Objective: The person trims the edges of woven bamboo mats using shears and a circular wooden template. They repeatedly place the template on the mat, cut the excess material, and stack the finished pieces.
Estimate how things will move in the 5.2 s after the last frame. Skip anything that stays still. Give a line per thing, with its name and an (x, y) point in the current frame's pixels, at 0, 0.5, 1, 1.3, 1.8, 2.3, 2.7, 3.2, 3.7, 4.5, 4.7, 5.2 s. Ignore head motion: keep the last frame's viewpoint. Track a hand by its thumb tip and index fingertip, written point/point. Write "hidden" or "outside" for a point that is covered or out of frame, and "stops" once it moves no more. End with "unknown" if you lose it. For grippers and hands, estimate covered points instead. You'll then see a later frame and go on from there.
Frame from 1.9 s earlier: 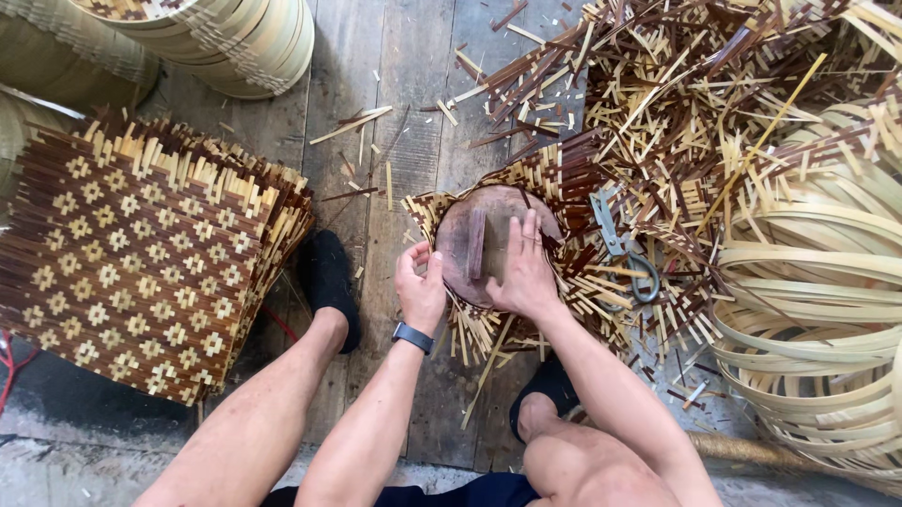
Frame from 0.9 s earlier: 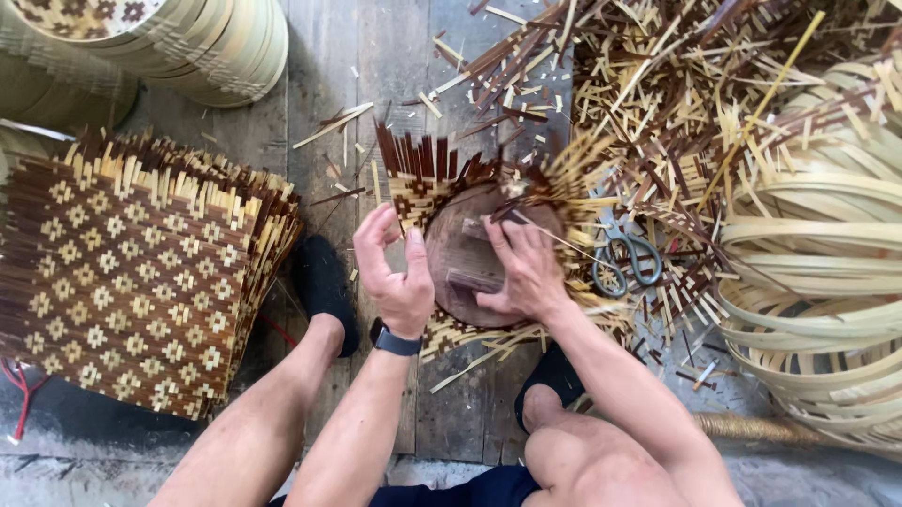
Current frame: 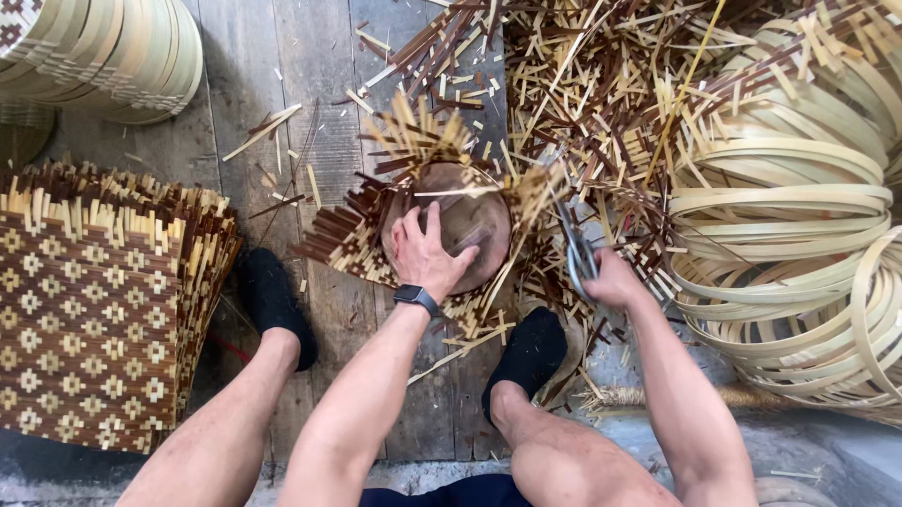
round wooden template: (448, 228) (451, 240) (450, 246) (449, 245) (445, 259) (445, 263) (443, 264) (443, 265) (448, 268) (438, 266) stops
metal shears: (576, 251) (535, 265) (548, 241) (521, 217) (544, 234) (550, 234) (540, 236) (531, 239) (541, 229) (512, 219) (532, 224) (505, 219)
round woven bamboo tray: (443, 228) (442, 241) (442, 246) (442, 247) (439, 255) (445, 261) (442, 259) (443, 262) (448, 265) (438, 265) stops
left hand: (474, 251)/(434, 201) (479, 263)/(423, 211) (473, 276)/(427, 213) (467, 276)/(428, 212) (445, 299)/(446, 225) (475, 293)/(426, 226) (472, 293)/(422, 231) (464, 305)/(430, 233) (446, 311)/(455, 238) (470, 301)/(462, 244) (458, 304)/(468, 249) (439, 301)/(461, 251)
right hand: (584, 286)/(590, 265) (532, 280)/(560, 281) (564, 249)/(578, 249) (533, 239)/(558, 225) (552, 233)/(561, 226) (569, 247)/(574, 233) (542, 254)/(562, 219) (554, 249)/(562, 238) (560, 242)/(574, 243) (537, 218)/(553, 228) (556, 223)/(573, 228) (555, 216)/(568, 218)

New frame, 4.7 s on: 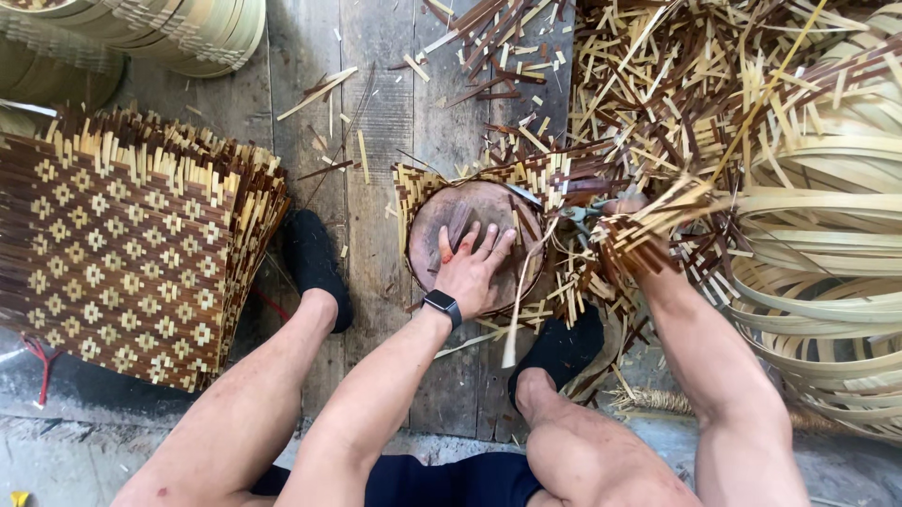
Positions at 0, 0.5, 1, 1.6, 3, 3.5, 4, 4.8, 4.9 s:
round wooden template: (475, 246) (473, 248) (467, 249) (470, 246) (468, 258) (484, 263) (483, 264) (477, 265) (474, 266)
metal shears: (575, 214) (547, 206) (564, 213) (544, 201) (710, 67) (631, 225) (639, 238) stops
round woven bamboo tray: (475, 245) (473, 247) (467, 247) (471, 246) (469, 258) (484, 263) (480, 265) stops
left hand: (491, 287)/(507, 233) (471, 282)/(500, 234) (501, 258)/(428, 218) (505, 281)/(471, 204) (478, 275)/(503, 248) (493, 218)/(479, 183) (520, 240)/(522, 210) (445, 215)/(437, 208) (437, 220)/(431, 210)
right hand: (601, 216)/(619, 222) (601, 208)/(615, 211) (603, 205)/(612, 206) (575, 195)/(579, 192) (670, 91)/(675, 98) (623, 266)/(646, 250) (537, 273)/(546, 268) (530, 286)/(537, 280) (529, 285)/(537, 282)

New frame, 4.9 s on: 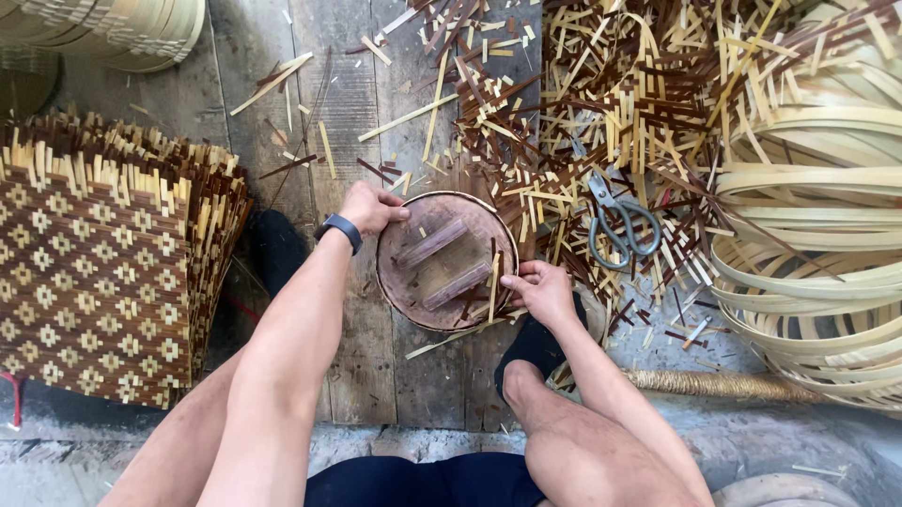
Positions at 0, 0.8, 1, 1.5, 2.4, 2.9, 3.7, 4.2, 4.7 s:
round wooden template: (447, 261) (443, 244) (444, 226) (432, 223) (474, 283) (481, 270) (399, 247) stops
round woven bamboo tray: (447, 261) (447, 241) (448, 224) (436, 220) (400, 226) (365, 217) (420, 190) outside outside
left hand: (406, 214)/(400, 204) (388, 256)/(387, 260) (421, 279)/(416, 280) (409, 270)/(406, 268) (354, 225)/(351, 192) (259, 188)/(283, 196) (450, 283)/(457, 250) (0, 11)/outside outside
right hand: (504, 277)/(512, 272) (506, 258)/(517, 245) (504, 263)/(513, 254) (495, 254)/(529, 231) (532, 254)/(493, 245) (546, 262)/(537, 256) (516, 280)/(517, 274) (518, 280)/(520, 274) (523, 275)/(524, 270)

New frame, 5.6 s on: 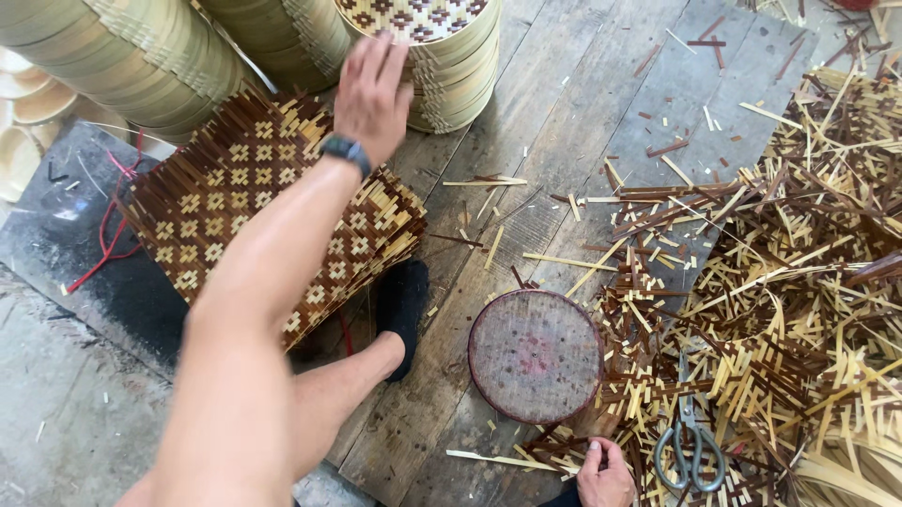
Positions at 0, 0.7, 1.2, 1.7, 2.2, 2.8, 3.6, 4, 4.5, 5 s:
square woven bamboo mat: (242, 211) (256, 205) (553, 370) (549, 349) (560, 345) (553, 343) (615, 422) stops
thin bamboo hoop: hidden hidden hidden hidden hidden outside outside outside outside (694, 377)
left hand: (405, 81)/(403, 36) (283, 242)/(281, 248) (512, 455)/(548, 433) (495, 327)/(485, 322) (503, 325)/(488, 321) (519, 332)/(494, 298) (703, 423)/(719, 404) (667, 405)/(641, 463) (634, 377)/(601, 435) (558, 296)/(573, 325)
right hand: (593, 443)/(593, 440) (592, 442)/(594, 438) (643, 415)/(618, 400) (611, 395)/(615, 387) (625, 394)/(629, 393) outside outside (668, 460)/(681, 453) (637, 455)/(636, 451) (855, 457)/(776, 443)

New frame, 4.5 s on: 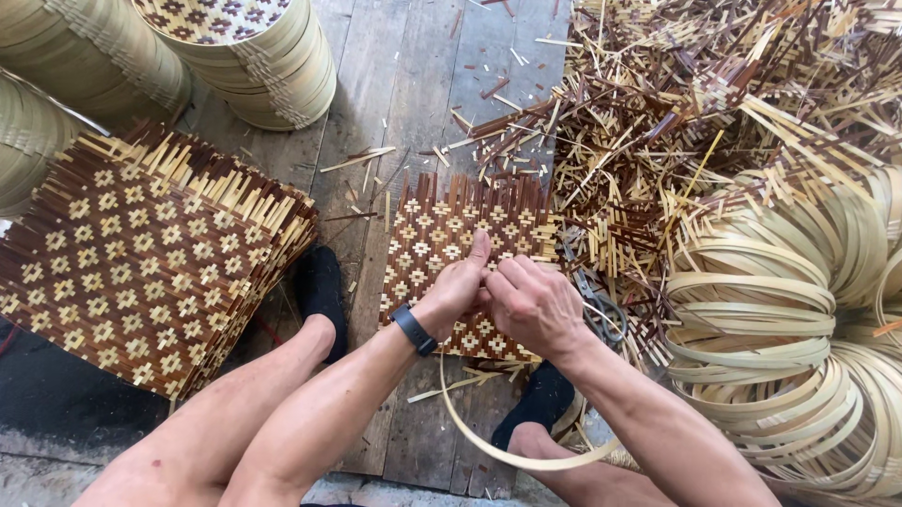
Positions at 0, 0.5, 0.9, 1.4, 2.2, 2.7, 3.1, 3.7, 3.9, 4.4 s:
square woven bamboo mat: (469, 270) (469, 270) (469, 270) (469, 270) (469, 270) (469, 270) (469, 270) (469, 270) (483, 245) (485, 245)
thin bamboo hoop: (533, 366) (513, 209) (491, 277) (465, 247) (456, 260) (462, 271) (460, 275) (475, 282) stops
left hand: (480, 233)/(477, 289) (398, 194)/(419, 212) (427, 199)/(414, 223) (394, 225)/(395, 226) (397, 250)/(395, 250) (403, 258)/(397, 255) (401, 261)/(395, 258) (461, 224)/(459, 220) stops
right hand: (498, 283)/(495, 280) (621, 212)/(580, 230) (576, 227)/(587, 265) (530, 255)/(534, 248) (515, 265)/(520, 258) (521, 272)/(527, 266) (520, 281)/(525, 275) (453, 348)/(446, 278) (449, 340)/(442, 282) (427, 341)/(440, 287)

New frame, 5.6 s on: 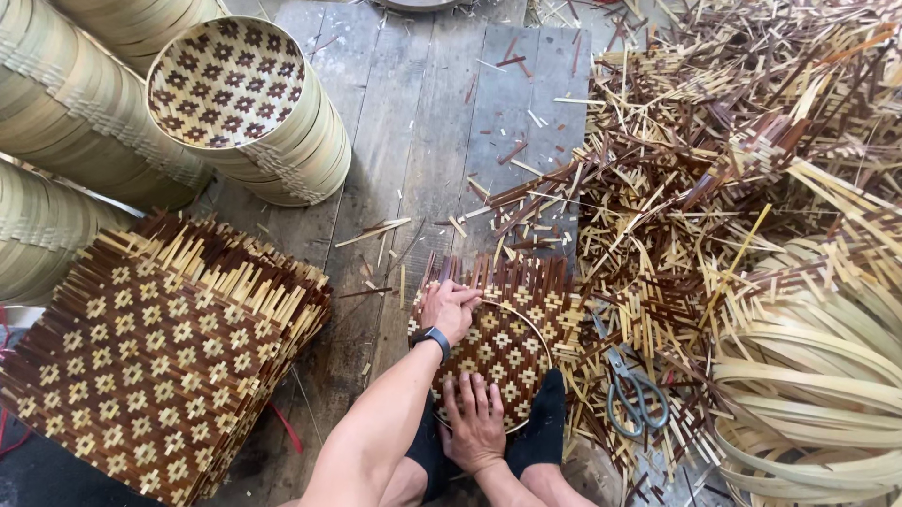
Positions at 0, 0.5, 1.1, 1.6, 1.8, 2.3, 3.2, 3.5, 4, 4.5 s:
square woven bamboo mat: (493, 349) (490, 351) (490, 352) (491, 356) (492, 357) (487, 353) (485, 356) (478, 347) (475, 360) (482, 363)
left hand: (478, 302)/(480, 296) (476, 302)/(478, 302) (476, 299)/(475, 299) (478, 301)/(474, 298) (478, 299)/(474, 299) (477, 299)/(471, 301) (478, 300)/(468, 295) (445, 313)/(437, 295) (434, 328)/(429, 335) (429, 339)/(424, 347)
right hand: (442, 425)/(449, 381) (500, 313)/(506, 296) (511, 309)/(506, 305) (524, 321)/(537, 323) (528, 312)/(528, 333) (510, 302)/(515, 316) (514, 302)/(517, 306) (454, 296)/(468, 300) (441, 305)/(469, 302) (455, 305)/(473, 301)

